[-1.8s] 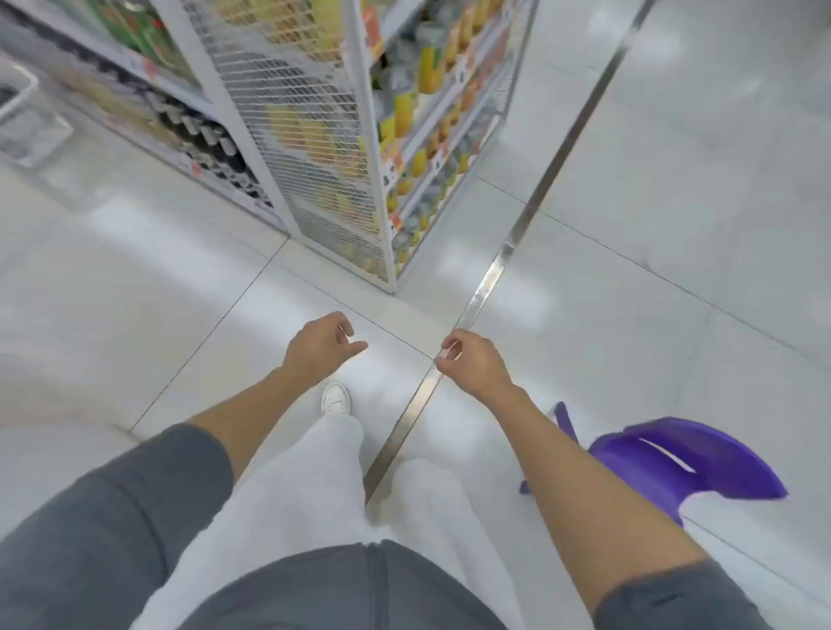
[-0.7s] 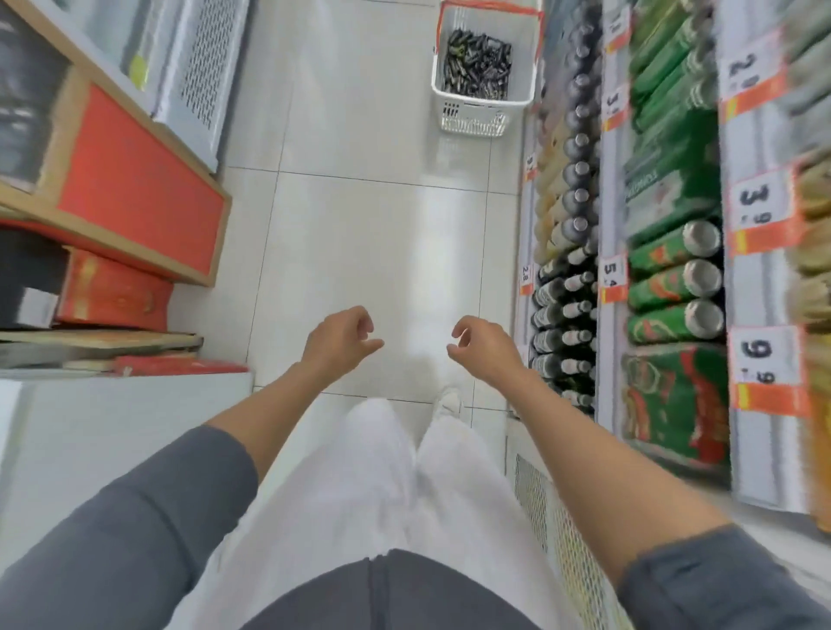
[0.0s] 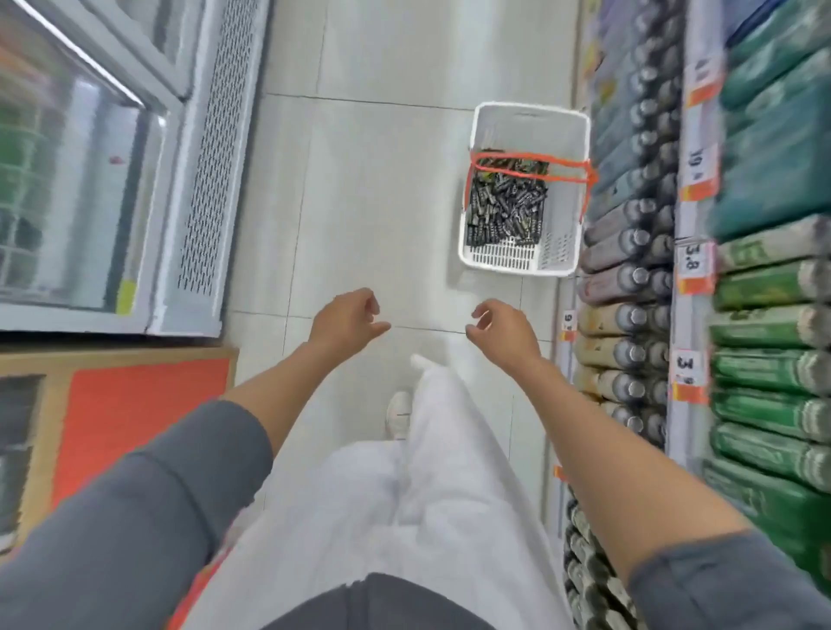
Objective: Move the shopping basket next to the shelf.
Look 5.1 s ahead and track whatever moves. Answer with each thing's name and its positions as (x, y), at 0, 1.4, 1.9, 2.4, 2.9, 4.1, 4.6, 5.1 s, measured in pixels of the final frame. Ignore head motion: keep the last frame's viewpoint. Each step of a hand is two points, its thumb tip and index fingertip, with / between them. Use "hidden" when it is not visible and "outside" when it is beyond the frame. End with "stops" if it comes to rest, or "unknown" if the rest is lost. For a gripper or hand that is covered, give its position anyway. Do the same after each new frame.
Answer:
white shopping basket with orange handles: (525, 190) (525, 190) (521, 203) (522, 203) (524, 208) outside outside outside
left hand: (388, 323)/(373, 316) (514, 171)/(527, 149) (510, 172)/(511, 164) (517, 164)/(521, 170) (523, 146)/(530, 150) outside outside outside
right hand: (469, 328)/(473, 320) (547, 171)/(551, 184) (543, 156)/(553, 163) (538, 171)/(550, 173) (549, 158)/(571, 163) outside outside outside

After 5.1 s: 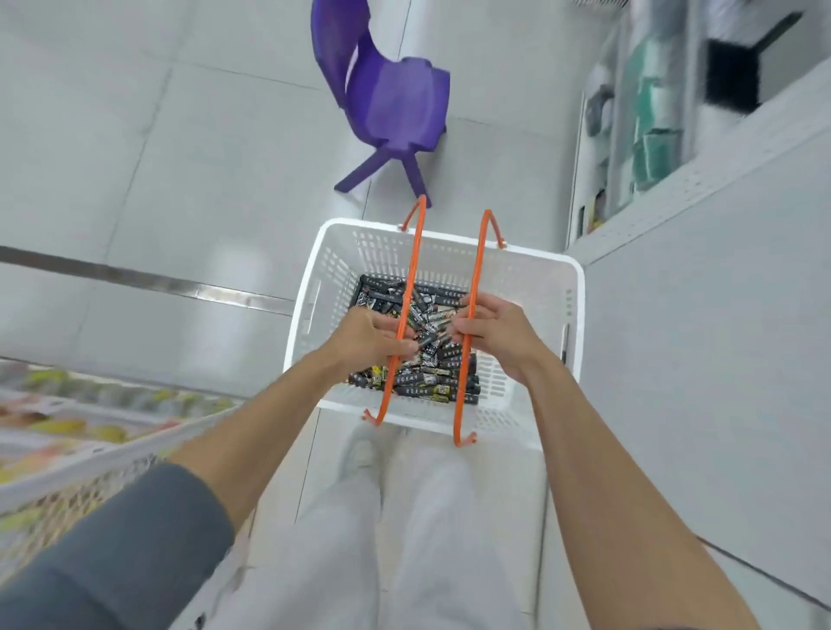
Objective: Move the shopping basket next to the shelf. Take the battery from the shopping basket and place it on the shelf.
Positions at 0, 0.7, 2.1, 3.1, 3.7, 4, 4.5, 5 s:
white shopping basket with orange handles: (435, 331) outside outside (498, 6) stops
bunch of black battery packs: hidden hidden hidden hidden hidden hidden (504, 78) (510, 62)
left hand: (415, 350)/(413, 340) outside outside (483, 34)/(477, 29) (487, 55)/(484, 38) (508, 82)/(507, 59) (505, 97)/(511, 74) (508, 70)/(510, 62)
right hand: (452, 329)/(456, 309) outside outside (522, 40)/(521, 37) (529, 35)/(535, 30) (531, 54)/(537, 46) (536, 60)/(543, 50) (533, 59)/(536, 50)

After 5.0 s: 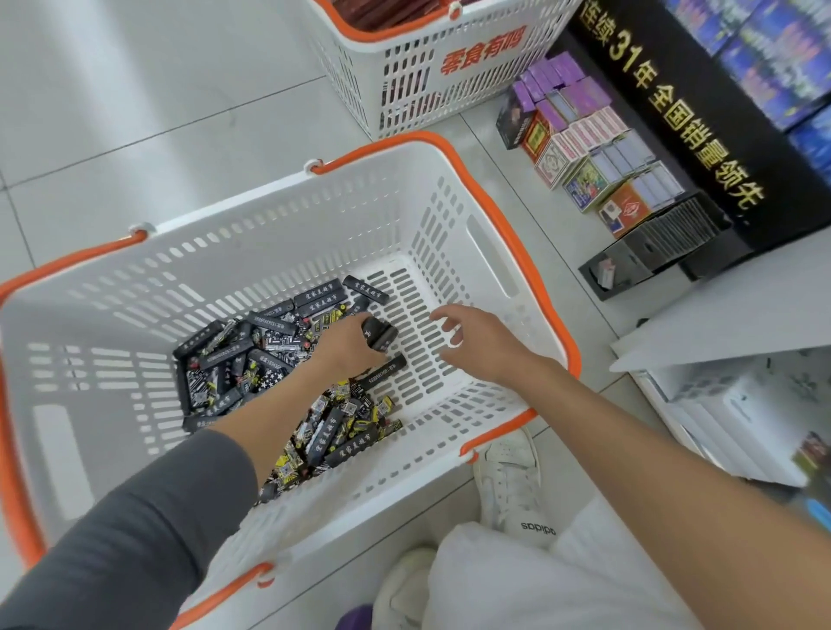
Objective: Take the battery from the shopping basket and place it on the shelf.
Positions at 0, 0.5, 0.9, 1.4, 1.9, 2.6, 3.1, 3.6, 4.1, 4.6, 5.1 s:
bunch of black battery packs: (374, 334) (332, 321) (281, 294) (304, 290) (353, 300) hidden hidden hidden hidden hidden hidden
yellow and black battery pack: hidden hidden (332, 344) (372, 347) (435, 298) hidden hidden hidden hidden hidden hidden
left hand: (386, 360)/(371, 324) (364, 322)/(333, 321) (314, 279)/(299, 287) (336, 279)/(329, 285) (403, 312)/(385, 281) unknown
right hand: (446, 350)/(430, 314) (435, 338)/(418, 305) (413, 328)/(405, 293) (377, 348)/(374, 339) (430, 366)/(432, 218) unknown

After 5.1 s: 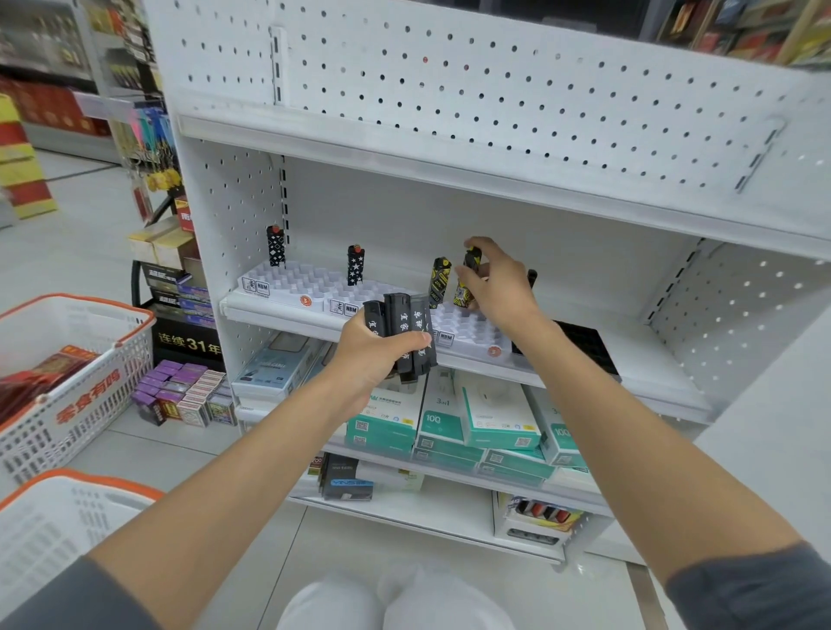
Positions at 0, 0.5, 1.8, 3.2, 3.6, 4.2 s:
bunch of black battery packs: (401, 333) (396, 332) (395, 324) (485, 323) (485, 324) (492, 325)
left hand: (432, 340)/(408, 315) (425, 339)/(402, 314) (426, 333)/(404, 307) (519, 331)/(498, 303) (518, 331)/(497, 302) (531, 335)/(505, 303)
right hand: (460, 264)/(467, 242) (454, 271)/(464, 242) (465, 285)/(464, 251) (547, 289)/(553, 266) (529, 305)/(539, 267) (522, 306)/(516, 299)

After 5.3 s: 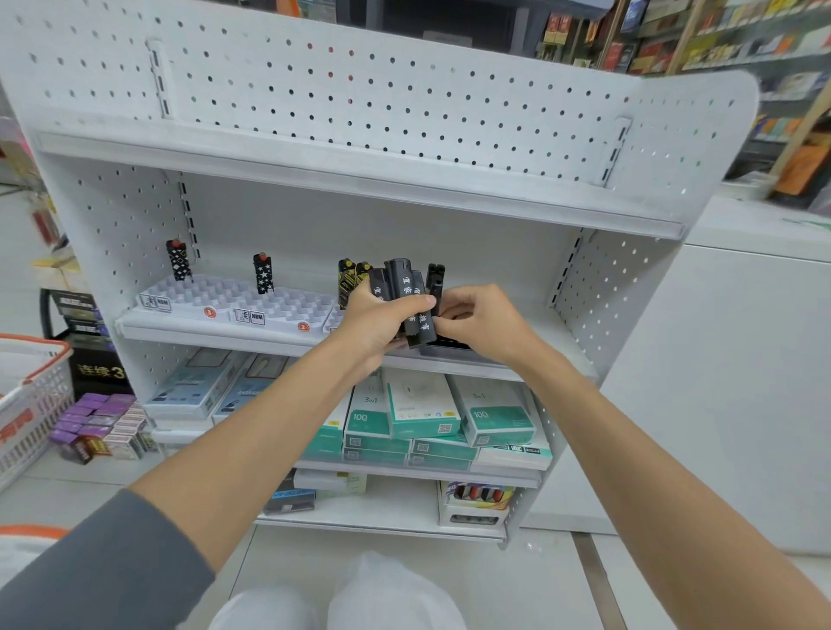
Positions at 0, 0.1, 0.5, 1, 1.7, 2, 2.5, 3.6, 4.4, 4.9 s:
bunch of black battery packs: (404, 299) (399, 295) (383, 299) (383, 302) (386, 306) (383, 311) (390, 310) stops
black battery pack: (434, 316) (451, 293) (450, 282) (446, 282) (448, 287) stops
black battery pack: hidden hidden hidden hidden hidden hidden (442, 289) (462, 290) (459, 282) (456, 291)
left hand: (434, 300)/(411, 279) (431, 297)/(408, 276) (417, 307)/(393, 284) (418, 310)/(396, 287) (420, 314)/(395, 290) (421, 321)/(392, 294) (430, 324)/(405, 294) (431, 311)/(409, 290) stops
right hand: (429, 322)/(423, 318) (442, 308)/(441, 297) (443, 296)/(446, 285) (440, 295)/(444, 288) (439, 302)/(443, 295) (448, 306)/(456, 278) (450, 267)/(452, 267) (458, 281)/(456, 287) (454, 276)/(453, 277) (447, 301)/(448, 291)

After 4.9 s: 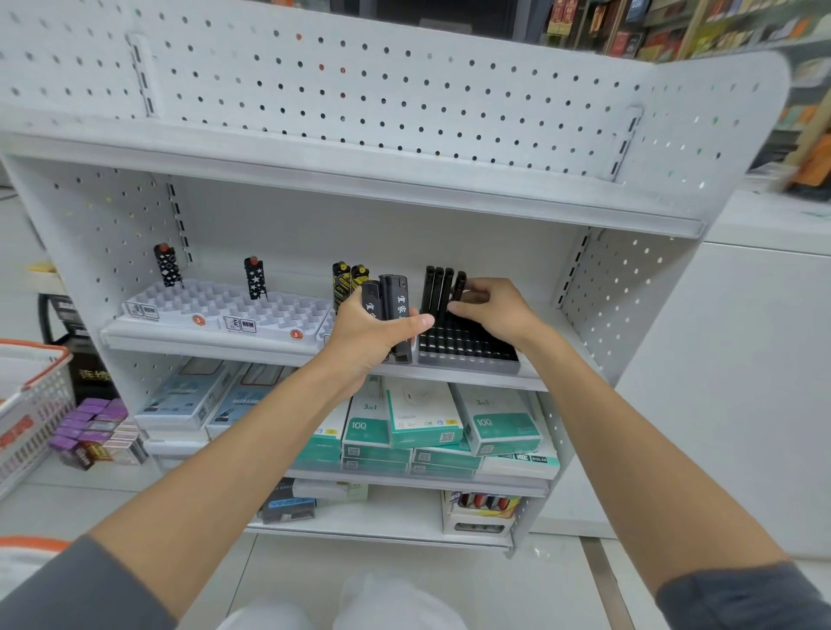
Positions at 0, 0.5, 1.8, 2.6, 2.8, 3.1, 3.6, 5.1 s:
bunch of black battery packs: (387, 313) (384, 319) (395, 322) (396, 317) (397, 319) (402, 316) (403, 316) (408, 301)
black battery pack: hidden hidden (481, 291) (464, 294) (464, 296) (464, 296) (464, 296) hidden
black battery pack: hidden hidden hidden hidden hidden (432, 299) (484, 291) hidden
left hand: (430, 321)/(405, 297) (429, 327)/(402, 302) (428, 328)/(426, 312) (429, 331)/(426, 311) (430, 336)/(427, 323) (442, 330)/(437, 308) (430, 306)/(425, 311) (441, 314)/(440, 300)
right hand: (447, 304)/(449, 294) (467, 286)/(476, 265) (475, 289)/(488, 266) (455, 300)/(464, 281) (479, 283)/(480, 259) (430, 299)/(425, 278) (488, 281)/(491, 264) (458, 284)/(456, 280)

